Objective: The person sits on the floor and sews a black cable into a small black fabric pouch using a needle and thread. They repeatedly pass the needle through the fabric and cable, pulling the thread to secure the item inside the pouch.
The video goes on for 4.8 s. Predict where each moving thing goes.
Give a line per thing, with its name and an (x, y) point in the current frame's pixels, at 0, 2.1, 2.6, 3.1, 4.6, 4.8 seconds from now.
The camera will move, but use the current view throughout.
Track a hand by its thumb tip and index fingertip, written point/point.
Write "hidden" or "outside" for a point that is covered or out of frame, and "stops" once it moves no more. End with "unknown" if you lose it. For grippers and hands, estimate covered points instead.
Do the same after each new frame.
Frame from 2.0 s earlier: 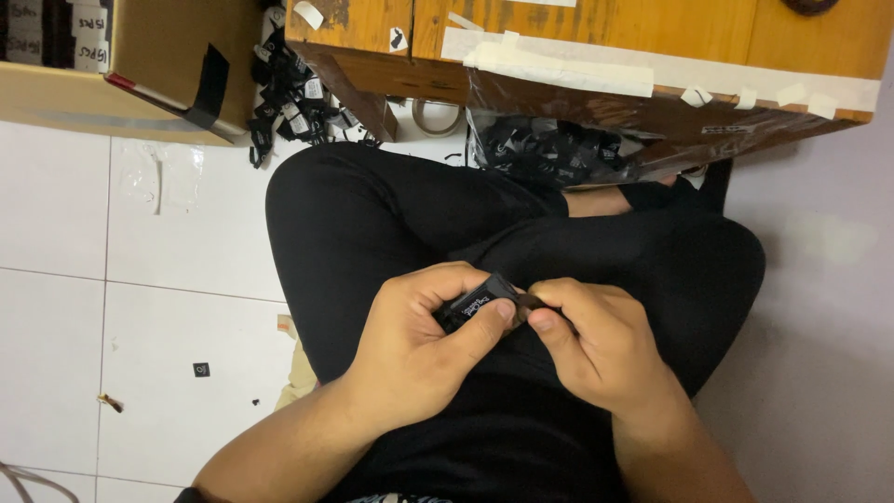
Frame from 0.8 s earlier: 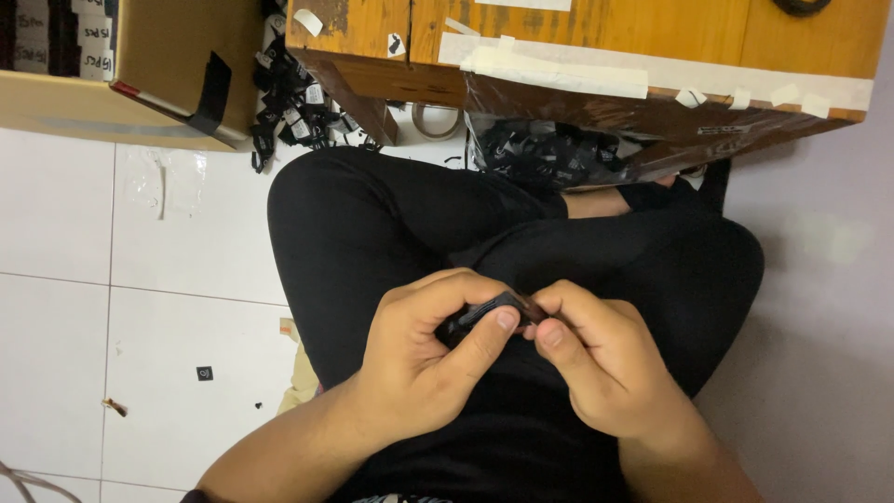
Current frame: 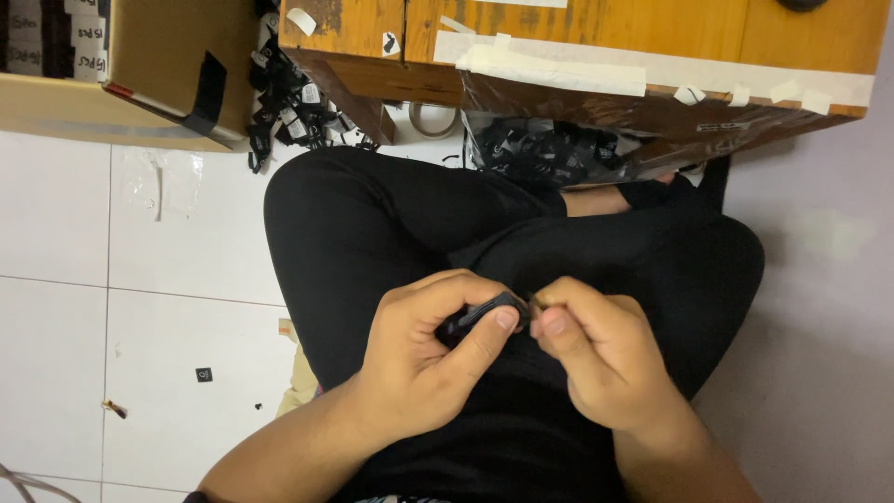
black fabric label bundle: hidden (446, 38) (479, 121) (552, 113) (703, 404) (702, 401)
small black thread snips: (535, 306) hidden hidden hidden (755, 351) (751, 346)
left hand: (507, 318)/(515, 318) (512, 290)/(505, 290) (514, 147)/(479, 133) (524, 158)/(518, 146) (605, 419)/(614, 399) (614, 422)/(623, 400)

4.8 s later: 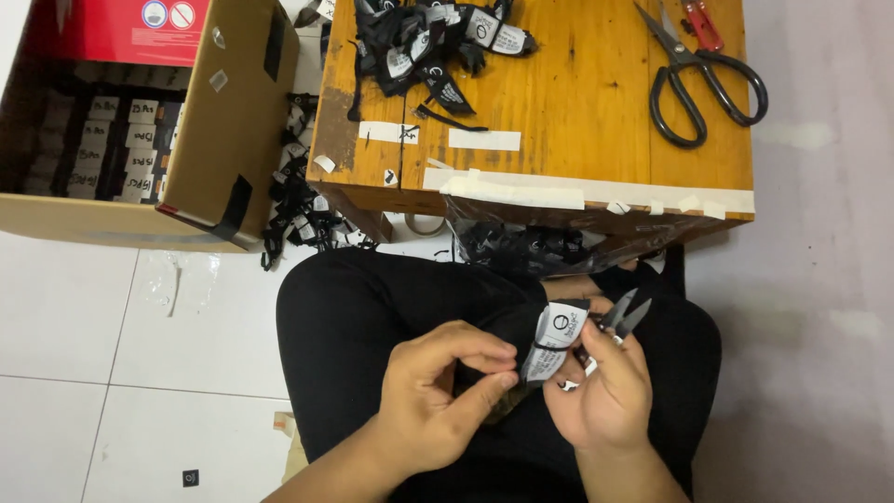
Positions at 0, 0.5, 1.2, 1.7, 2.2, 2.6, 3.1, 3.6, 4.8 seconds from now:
black fabric label bundle: (552, 344) (541, 324) (497, 334) (486, 342) (484, 353) (481, 363) stops
small black thread snips: (612, 328) (611, 331) (587, 338) (536, 362) (530, 363) (527, 365) stops
left hand: (510, 381)/(509, 356) (513, 377)/(513, 340) (490, 364)/(501, 333) (488, 365)/(497, 333) (488, 376)/(506, 342) stops
right hand: (590, 331)/(584, 306) (569, 334)/(570, 323) (548, 342)/(532, 329) (551, 373)/(517, 372) (548, 375)/(519, 383) (539, 373)/(517, 385) stops

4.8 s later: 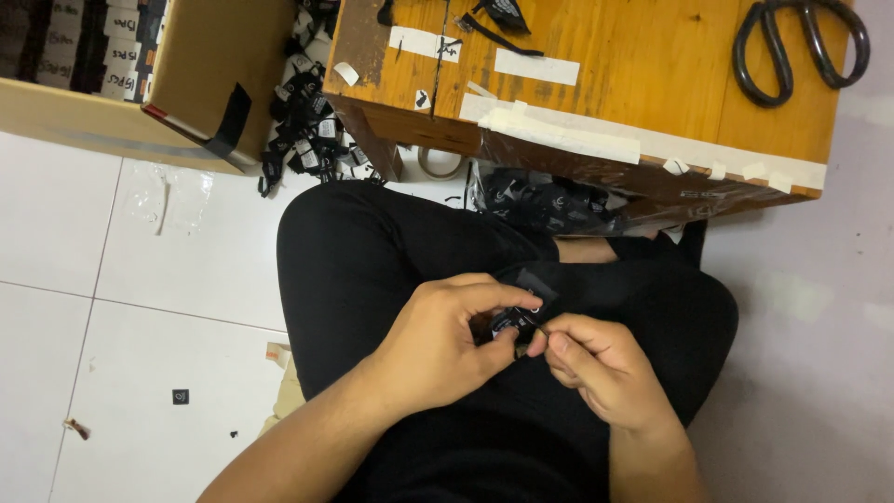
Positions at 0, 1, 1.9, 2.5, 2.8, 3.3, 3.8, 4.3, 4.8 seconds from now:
small black thread snips: (542, 330) (550, 341) (541, 336) (544, 342) (545, 342) (551, 349) (542, 345) (537, 340) (536, 339)
left hand: (510, 335)/(534, 303) (509, 338)/(525, 315) (507, 338)/(529, 310) (497, 338)/(537, 312) (513, 344)/(536, 316) (524, 349)/(539, 321) (509, 343)/(535, 313) stops
right hand: (559, 335)/(533, 350) (571, 347)/(535, 360) (560, 335)/(530, 363) (565, 343)/(532, 368) (567, 342)/(547, 377) (565, 338)/(533, 372) stops

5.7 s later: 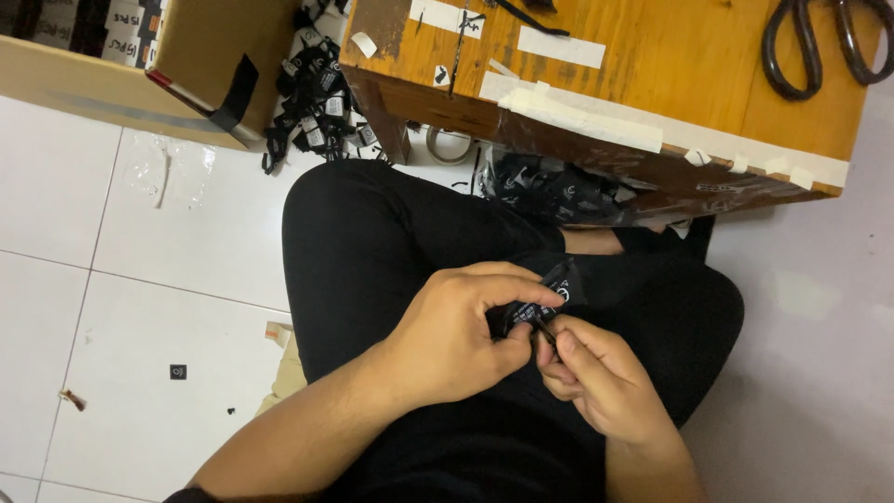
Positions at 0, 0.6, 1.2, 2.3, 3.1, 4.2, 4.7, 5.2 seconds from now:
black fabric label bundle: (529, 310) (530, 298) (516, 285) (531, 296) (551, 310) (512, 312) (519, 312) (527, 314)
small black thread snips: (548, 334) (582, 331) (591, 290) (603, 306) (634, 323) (622, 320) (597, 343) (594, 349)
left hand: (520, 334)/(556, 301) (532, 329)/(552, 287) (536, 320)/(537, 271) (519, 307)/(537, 277) (544, 320)/(547, 307) (539, 318)/(542, 310) (548, 323)/(548, 308) (552, 327)/(558, 319)
right hand: (562, 332)/(541, 360) (533, 346)/(541, 323) (557, 288)/(546, 287) (545, 308)/(562, 279) (572, 326)/(578, 309) (565, 329)/(566, 305) (595, 358)/(567, 345) (580, 364)/(577, 330)

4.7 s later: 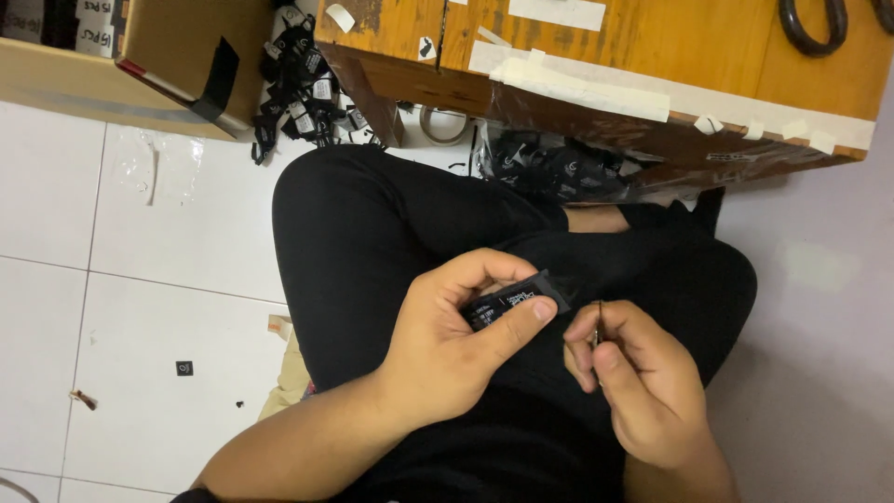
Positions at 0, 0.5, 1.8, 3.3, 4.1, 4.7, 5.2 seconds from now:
small black thread snips: (599, 330) (597, 336) (575, 323) (571, 317) stops
right hand: (597, 346)/(567, 331) (581, 352)/(578, 315) (564, 340)/(560, 310) (561, 334)/(558, 306) stops

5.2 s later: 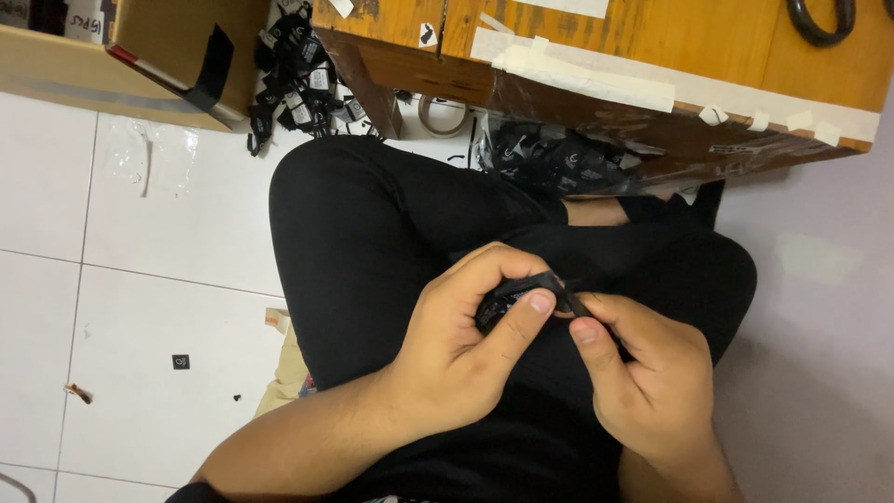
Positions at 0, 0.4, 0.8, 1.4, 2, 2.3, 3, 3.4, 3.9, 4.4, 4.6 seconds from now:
black fabric label bundle: (517, 296) (517, 297) (519, 301) (518, 303) (518, 300) (518, 304) (517, 308) (515, 308) (499, 312) (505, 304) (511, 302)
small black thread snips: (580, 309) (578, 310) (578, 309) (575, 309) (574, 309) (575, 309) (574, 311) (573, 311) (562, 318) (596, 303) (615, 294)
left hand: (545, 303)/(552, 291) (546, 304)/(553, 297) (549, 312)/(557, 300) (546, 312)/(559, 300) (546, 307)/(556, 296) (548, 311)/(560, 305) (549, 314)/(565, 305) (549, 313)/(565, 304) (533, 313)/(550, 307) (527, 314)/(541, 282) (524, 321)/(541, 265)
right hand: (572, 326)/(564, 305) (570, 328)/(567, 302) (565, 326)/(563, 306) (566, 324)/(565, 307) (567, 327)/(563, 310) (567, 325)/(563, 309) (559, 325)/(557, 309) (557, 326)/(554, 311) (555, 332)/(551, 320) (593, 317)/(572, 313) (594, 310)/(578, 279)

